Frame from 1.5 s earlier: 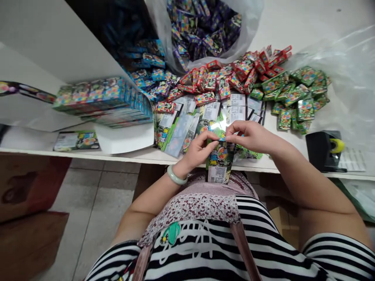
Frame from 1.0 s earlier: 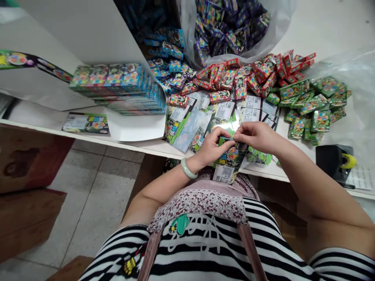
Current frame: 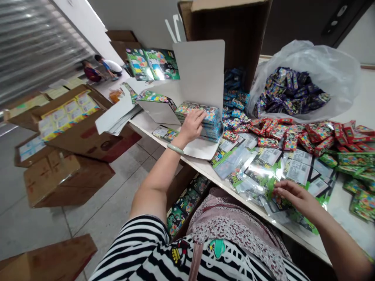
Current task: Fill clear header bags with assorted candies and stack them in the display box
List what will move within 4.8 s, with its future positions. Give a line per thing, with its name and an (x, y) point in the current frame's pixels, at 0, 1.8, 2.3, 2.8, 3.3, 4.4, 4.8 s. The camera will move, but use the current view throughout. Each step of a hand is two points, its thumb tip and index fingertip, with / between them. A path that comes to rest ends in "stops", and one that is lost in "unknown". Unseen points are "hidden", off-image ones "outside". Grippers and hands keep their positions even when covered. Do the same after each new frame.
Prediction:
clear header bag with green card: hidden (304, 185) (296, 178) (275, 172) (269, 190) (275, 201) (273, 202)
left hand: (201, 124)/(205, 113) (282, 175)/(291, 171) (275, 175)/(284, 169) (272, 168)/(266, 161) (266, 174)/(264, 158) (278, 181)/(273, 178) (281, 180)/(273, 179)
right hand: (274, 187)/(273, 187) (316, 182)/(315, 183) (307, 173)/(299, 173) (285, 177)/(287, 182) (277, 200)/(276, 194) (293, 193)/(295, 193) (287, 187)/(291, 189)

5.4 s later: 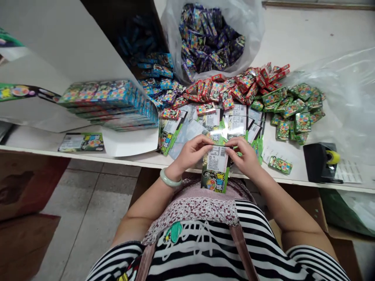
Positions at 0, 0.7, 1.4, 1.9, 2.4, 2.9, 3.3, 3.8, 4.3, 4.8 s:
clear header bag with green card: (215, 165) (209, 150) (222, 140) stops
white sticker sheet: (278, 156) (278, 156) (282, 157) (297, 147) (284, 137) (275, 142) (272, 148) (269, 156) (269, 155) (270, 159)
left hand: (215, 147)/(213, 146) (203, 132)/(203, 130) (269, 148)/(272, 144) (281, 136)/(282, 128) (276, 127)/(267, 115) (264, 133)/(262, 121) (260, 133)/(261, 132) (267, 140)/(259, 135) stops
right hand: (227, 149)/(225, 149) (296, 150)/(293, 147) (294, 161)/(299, 156) (315, 152)/(323, 146) (297, 146)/(313, 137) (288, 147)/(289, 142) (287, 150)/(290, 145) (288, 151)/(292, 151) (290, 150)/(291, 151) (287, 152)/(289, 146)

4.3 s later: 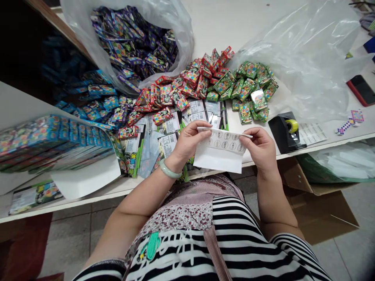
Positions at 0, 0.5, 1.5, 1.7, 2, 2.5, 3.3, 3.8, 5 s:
clear header bag with green card: (168, 148) (168, 148) (168, 148) (168, 148) (168, 148) (168, 148) (168, 148) (168, 148) (163, 180)
white sticker sheet: (220, 149) (223, 153) (223, 157) (228, 148) (226, 137) (242, 140) (244, 142) stops
left hand: (213, 132)/(208, 129) (214, 134)/(211, 130) (218, 138)/(214, 137) (217, 135)/(213, 134) (216, 129)/(212, 125) (235, 133)/(235, 128) (187, 125)/(185, 118) (157, 142)/(154, 138) (158, 165)/(156, 160)
right hand: (239, 137)/(244, 137) (238, 140)/(240, 132) (232, 143)/(236, 147) (246, 138)/(245, 134) (250, 149)/(248, 141) (257, 149)/(256, 141) (267, 117)/(264, 116) (266, 136)/(265, 134) (148, 163)/(162, 161)

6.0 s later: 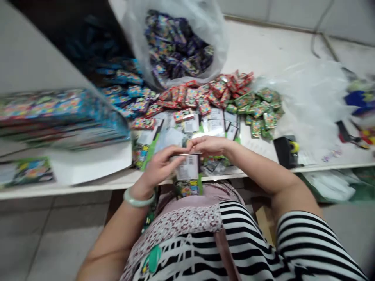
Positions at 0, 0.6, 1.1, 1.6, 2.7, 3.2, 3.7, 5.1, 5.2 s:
clear header bag with green card: (188, 172) (180, 135) (188, 138) (189, 137) (193, 148) (192, 150) (189, 151) (177, 143) (179, 144)
green candy pack: hidden (269, 123) (223, 134) (217, 131) (216, 146) hidden hidden hidden hidden
left hand: (183, 157)/(184, 151) (165, 136)/(156, 133) (187, 152)/(185, 127) (187, 150)/(185, 126) (189, 162)/(190, 133) (191, 164)/(186, 133) (191, 171)/(185, 135) (179, 159)/(168, 131) (180, 160)/(171, 132)

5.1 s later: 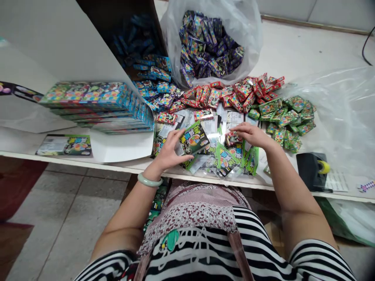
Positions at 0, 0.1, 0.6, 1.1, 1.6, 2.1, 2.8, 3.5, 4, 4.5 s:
clear header bag with green card: (192, 140) (195, 142) (196, 146) (202, 153) (200, 150) (202, 151) (204, 150) (199, 143) (201, 147) (192, 143)
red candy pack: (233, 138) (232, 141) (232, 138) (226, 153) (227, 141) (226, 149) (226, 149) hidden hidden hidden
left hand: (193, 158)/(186, 129) (193, 159)/(189, 130) (195, 161)/(193, 135) (196, 168)/(200, 140) (196, 167)/(198, 139) (198, 167)/(199, 139) (199, 167)/(200, 139) (198, 160)/(195, 132) (198, 163)/(200, 137) (192, 135)/(192, 121)
right hand: (235, 131)/(229, 130) (235, 134)/(230, 131) (234, 151)/(230, 133) (235, 159)/(217, 148) (233, 154)/(223, 139) (234, 160)/(223, 148) (232, 160)/(221, 148) (217, 105)/(214, 100) (202, 9)/outside outside

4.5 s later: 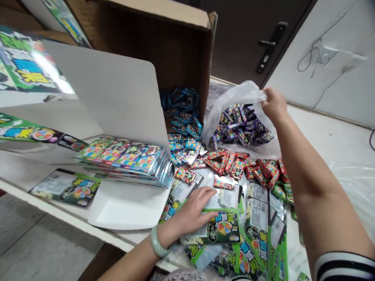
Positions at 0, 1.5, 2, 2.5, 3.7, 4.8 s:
clear header bag with green card: (216, 228) (215, 229) (215, 229) (215, 229) hidden (224, 234)
handful of purple candy packs: hidden hidden (246, 126) (228, 141) (231, 174) (231, 174)
purple candy pack: hidden hidden hidden hidden (241, 253) (274, 255)

